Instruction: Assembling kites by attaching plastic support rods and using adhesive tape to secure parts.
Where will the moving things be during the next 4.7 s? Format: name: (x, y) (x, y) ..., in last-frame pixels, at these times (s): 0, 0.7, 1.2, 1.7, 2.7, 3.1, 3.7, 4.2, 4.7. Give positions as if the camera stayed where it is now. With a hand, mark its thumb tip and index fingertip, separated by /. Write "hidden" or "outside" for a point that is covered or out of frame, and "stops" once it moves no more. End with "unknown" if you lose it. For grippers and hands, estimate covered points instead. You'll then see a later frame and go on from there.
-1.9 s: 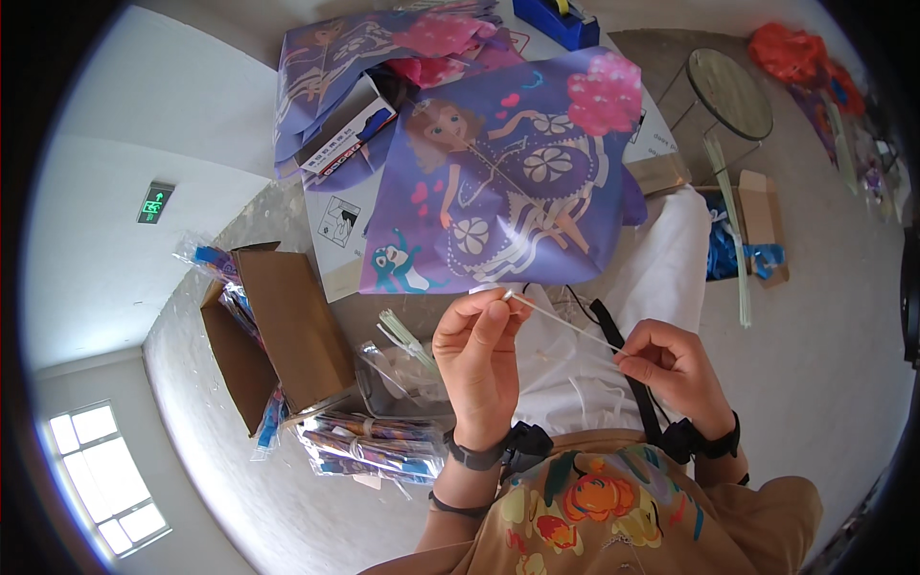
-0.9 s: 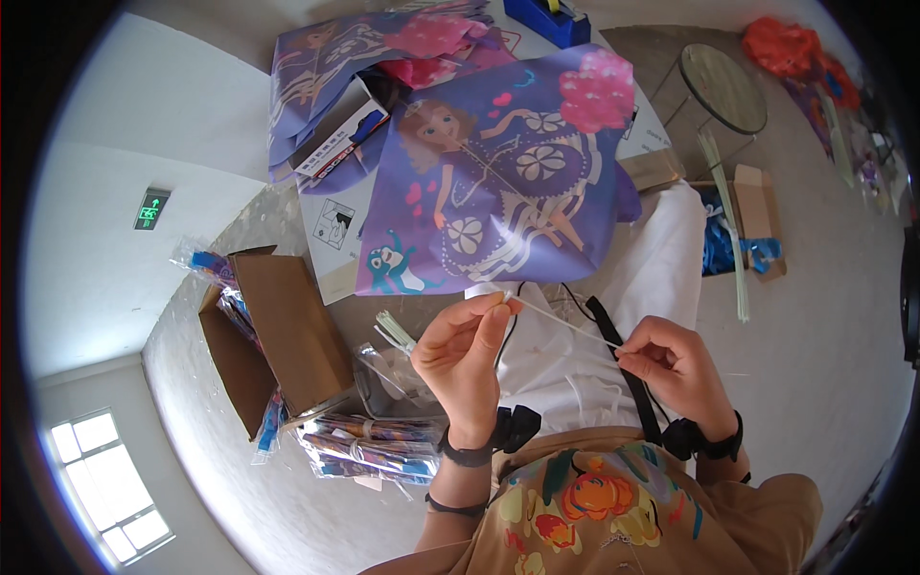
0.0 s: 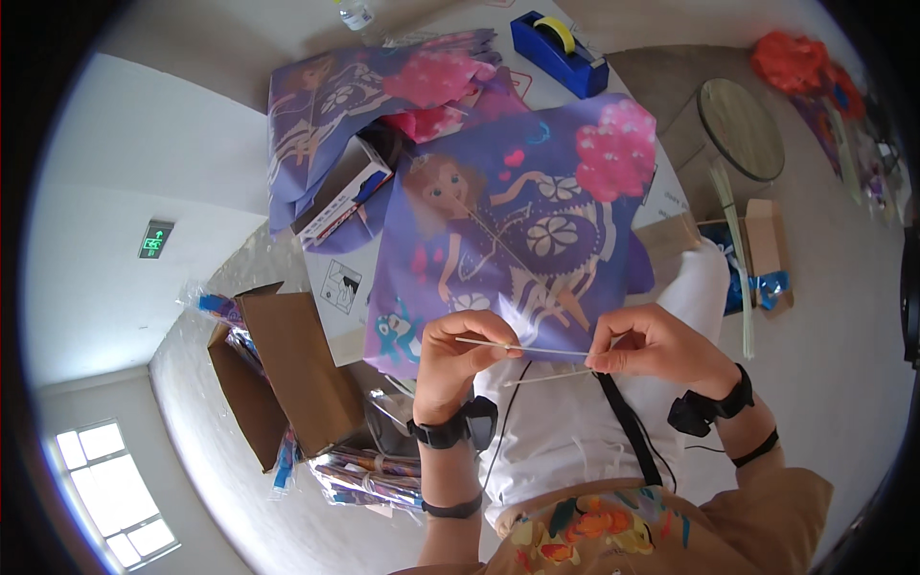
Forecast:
purple princess kite sheet: (515, 230) (515, 230) (515, 230) (515, 230) (516, 251) (498, 265) (493, 276) (502, 272) (504, 266)
thin white rod with connector: (575, 352) (491, 212) (499, 200) (497, 211) (590, 191) (581, 197) (610, 164) (564, 165) (563, 155)
thin white rod with connector: (586, 371) (512, 216) (522, 217) (520, 225) (453, 227) (426, 247) (416, 242) (427, 236) (427, 236)
left hand: (502, 346)/(499, 333) (432, 225)/(437, 213) (424, 217)/(431, 219) (482, 238)/(478, 229) (501, 227)/(476, 186) (466, 258)/(446, 219) (486, 247)/(464, 212) (484, 206)/(472, 175) (486, 190)/(483, 159)
right hand: (595, 357)/(600, 359) (498, 219)/(507, 222) (504, 208)/(515, 210) (495, 218)/(500, 213) (590, 192)/(592, 183) (583, 203)/(580, 193) (605, 169)/(597, 163) (557, 167)/(551, 163) (549, 155)/(549, 151)

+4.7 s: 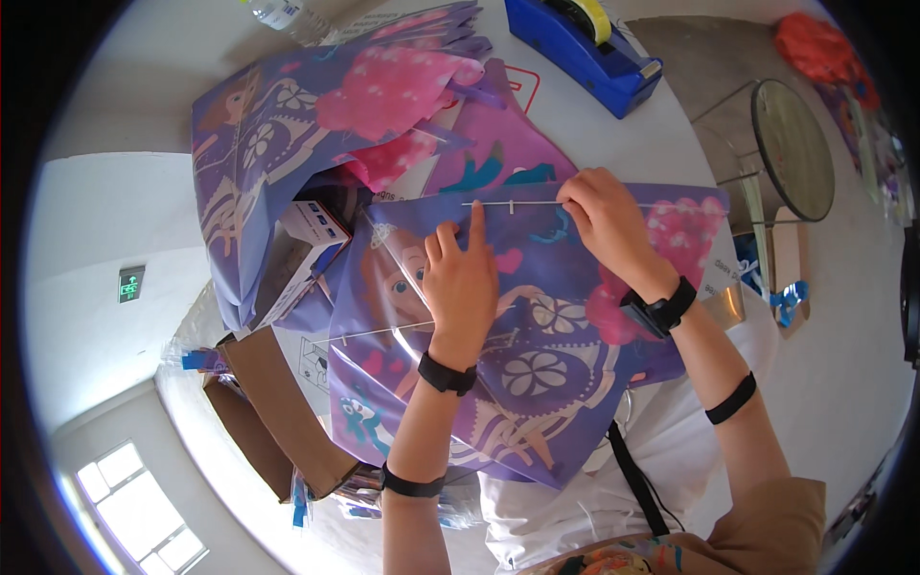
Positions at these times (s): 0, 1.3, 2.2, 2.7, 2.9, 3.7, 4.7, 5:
left hand: (484, 250)/(477, 207) (480, 245)/(480, 202) (476, 249)/(480, 202) (476, 249)/(478, 203) (477, 249)/(479, 202) (478, 250)/(480, 202) (461, 295)/(415, 255) (459, 324)/(412, 288)
right hand: (572, 201)/(573, 199) (527, 207)/(532, 197) (612, 207)/(623, 197) (610, 206)/(621, 197) (612, 207)/(625, 197) (615, 209)/(619, 193) (635, 283)/(645, 235) (625, 277)/(631, 226)

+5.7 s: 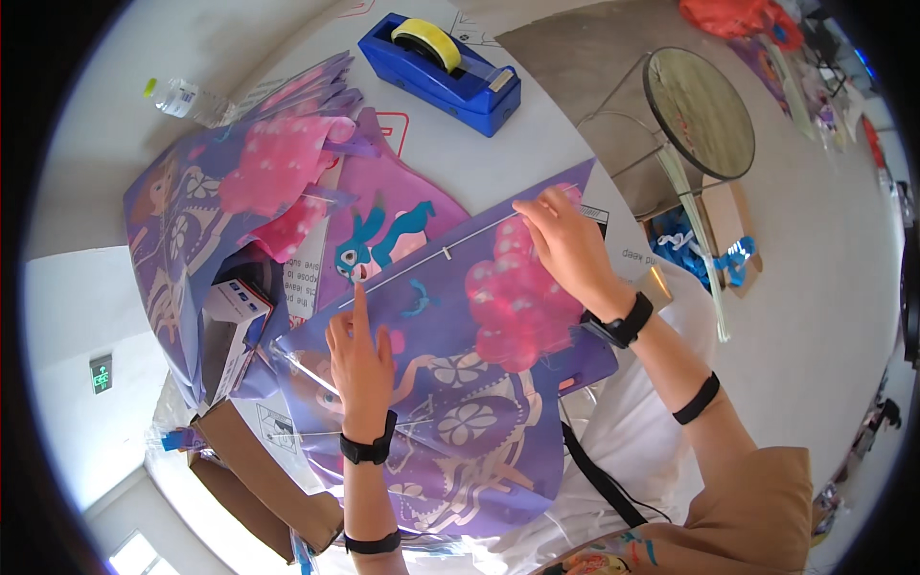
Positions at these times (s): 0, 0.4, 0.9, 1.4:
left hand: (381, 333)/(361, 289) (382, 329)/(374, 287) (394, 326)/(379, 283) (400, 330)/(372, 295)
right hand: (530, 226)/(524, 211) (533, 207)/(532, 206) (537, 200)/(533, 199) (534, 199)/(532, 200)

